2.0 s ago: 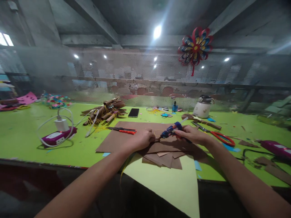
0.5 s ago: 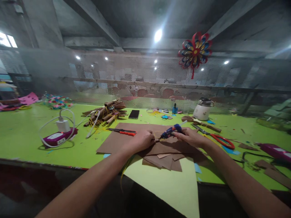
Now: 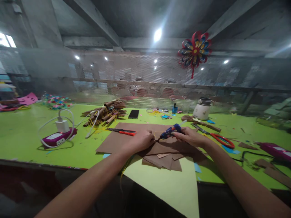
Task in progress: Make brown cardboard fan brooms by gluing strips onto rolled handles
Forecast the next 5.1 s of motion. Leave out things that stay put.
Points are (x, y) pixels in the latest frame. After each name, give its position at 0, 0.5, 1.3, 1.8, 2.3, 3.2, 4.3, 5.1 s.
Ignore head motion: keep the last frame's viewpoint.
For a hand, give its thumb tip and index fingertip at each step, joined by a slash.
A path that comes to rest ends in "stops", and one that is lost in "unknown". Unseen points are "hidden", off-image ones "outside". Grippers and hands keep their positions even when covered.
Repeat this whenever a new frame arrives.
right hand: (172, 134)/(180, 141) (173, 133)/(180, 140) (177, 128)/(180, 138) (174, 130)/(177, 139) stops

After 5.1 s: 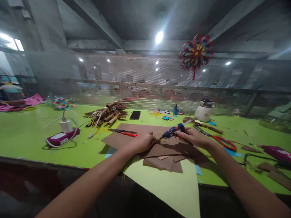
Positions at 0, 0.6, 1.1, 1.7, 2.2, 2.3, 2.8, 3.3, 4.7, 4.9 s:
right hand: (177, 133)/(182, 141) (178, 133)/(182, 142) (176, 134)/(182, 142) (176, 136)/(178, 140) (176, 138)/(179, 142) (175, 138)/(178, 141) (176, 137)/(175, 138) (177, 138)/(178, 140) stops

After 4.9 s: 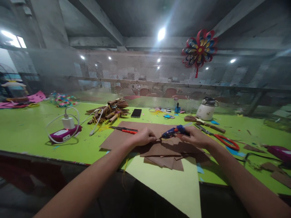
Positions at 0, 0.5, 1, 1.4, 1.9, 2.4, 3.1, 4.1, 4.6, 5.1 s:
blue hot glue gun: (176, 131) (176, 130) (177, 131) (177, 131) (177, 131) (178, 131) (176, 131) (178, 129) (188, 118) (185, 128)
right hand: (179, 137)/(179, 138) (178, 135)/(179, 138) (179, 136)/(180, 138) (178, 136)/(178, 137) (178, 137)/(179, 138) (179, 136)/(178, 137) (178, 136)/(179, 138) (179, 135)/(181, 137) (186, 123)/(187, 128) (189, 135)/(186, 133)

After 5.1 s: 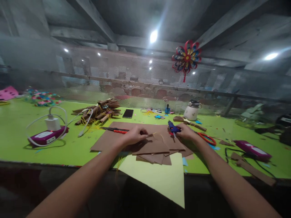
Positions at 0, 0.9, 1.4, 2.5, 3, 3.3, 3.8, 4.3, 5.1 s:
small cardboard roll with yellow string: (148, 135) (145, 140) (146, 138) (147, 137) (146, 138) (146, 137) (146, 138) (146, 136) (146, 142)
left hand: (149, 137)/(149, 138) (143, 143)/(143, 143) (145, 140)/(145, 140) (145, 139)/(145, 139) (145, 139)/(144, 140) (144, 139)/(144, 140) (144, 140)/(143, 140) (144, 139)/(144, 139) (145, 142)/(146, 143)
right hand: (177, 134)/(174, 133) (163, 148)/(164, 153) (163, 149)/(164, 150) (159, 141)/(159, 143) (160, 131)/(162, 133) (163, 128)/(166, 129) (171, 123)/(173, 124) (154, 139)/(151, 129) (157, 151)/(157, 153)

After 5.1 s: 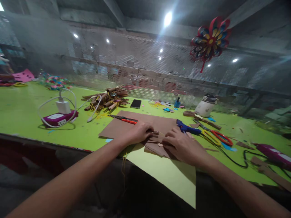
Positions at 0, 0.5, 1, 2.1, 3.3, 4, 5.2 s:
small cardboard roll with yellow string: (155, 133) (154, 134) (154, 132) (153, 138) hidden hidden hidden
left hand: (153, 133)/(154, 134) (153, 134)/(154, 135) (154, 133)/(153, 133) (152, 138)/(150, 139) (150, 138)/(149, 141) (152, 138)/(153, 137) (156, 137)/(153, 140)

